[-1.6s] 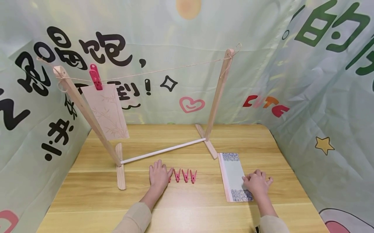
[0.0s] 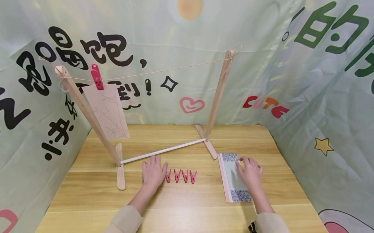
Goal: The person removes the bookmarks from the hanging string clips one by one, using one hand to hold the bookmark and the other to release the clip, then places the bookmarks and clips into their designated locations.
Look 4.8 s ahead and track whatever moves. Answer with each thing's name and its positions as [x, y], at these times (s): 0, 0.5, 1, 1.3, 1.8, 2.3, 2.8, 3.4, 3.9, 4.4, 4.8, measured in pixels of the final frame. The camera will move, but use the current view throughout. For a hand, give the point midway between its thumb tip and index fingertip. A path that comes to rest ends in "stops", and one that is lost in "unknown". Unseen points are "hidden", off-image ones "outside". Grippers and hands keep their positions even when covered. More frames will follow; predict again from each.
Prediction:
left hand: [165, 162] [160, 155] [156, 148] [153, 144] [141, 135] [127, 124] [111, 110] [99, 96] [94, 82] [94, 72] [96, 70]
right hand: [242, 162] [236, 156] [226, 149] [219, 146] [209, 141] [197, 136] [184, 132] [172, 131] [160, 130] [148, 127] [140, 126]

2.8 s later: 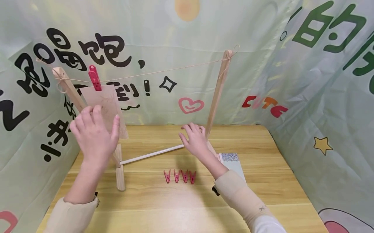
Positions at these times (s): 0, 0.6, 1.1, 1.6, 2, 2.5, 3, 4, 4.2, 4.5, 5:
red plastic clip: [95, 78] [95, 78] [95, 78] [95, 78] [95, 78] [95, 76] [96, 78] [95, 79] [96, 79] [94, 78] [89, 73]
left hand: [110, 111] [97, 97] [92, 83] [92, 73] [93, 71] [94, 67] [94, 67] [94, 71] [95, 72] [94, 70] [88, 67]
right hand: [183, 132] [171, 131] [159, 130] [147, 127] [139, 126] [128, 122] [122, 121] [126, 125] [127, 125] [128, 122] [134, 123]

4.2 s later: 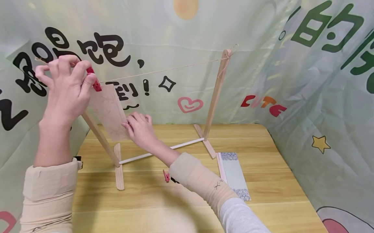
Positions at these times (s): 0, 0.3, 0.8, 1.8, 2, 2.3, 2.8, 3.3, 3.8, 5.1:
pink bookmark with bamboo pattern: [109, 112] [111, 111] [115, 110] [141, 113] [146, 114] [154, 117] [164, 122] [175, 126] [188, 133] [214, 149]
red plastic clip: [95, 78] [93, 77] [88, 72] [109, 94] [115, 100] [123, 110] [134, 122] [143, 132] [148, 140] [154, 163]
left hand: [94, 71] [93, 69] [87, 66] [109, 94] [116, 100] [127, 109] [138, 121] [148, 130] [153, 139] [159, 159]
right hand: [126, 124] [128, 122] [133, 122] [156, 123] [160, 124] [167, 127] [176, 132] [186, 136] [199, 143] [225, 157]

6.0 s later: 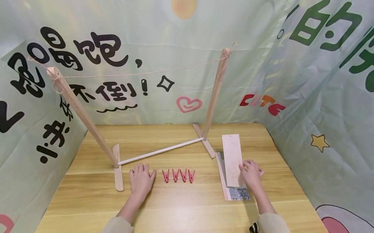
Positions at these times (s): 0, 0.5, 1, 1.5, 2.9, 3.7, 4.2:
pink bookmark with bamboo pattern: [234, 161] [240, 168] [242, 173] [242, 174] stops
right hand: [244, 166] [250, 173] [253, 178] [253, 177] [251, 178] stops

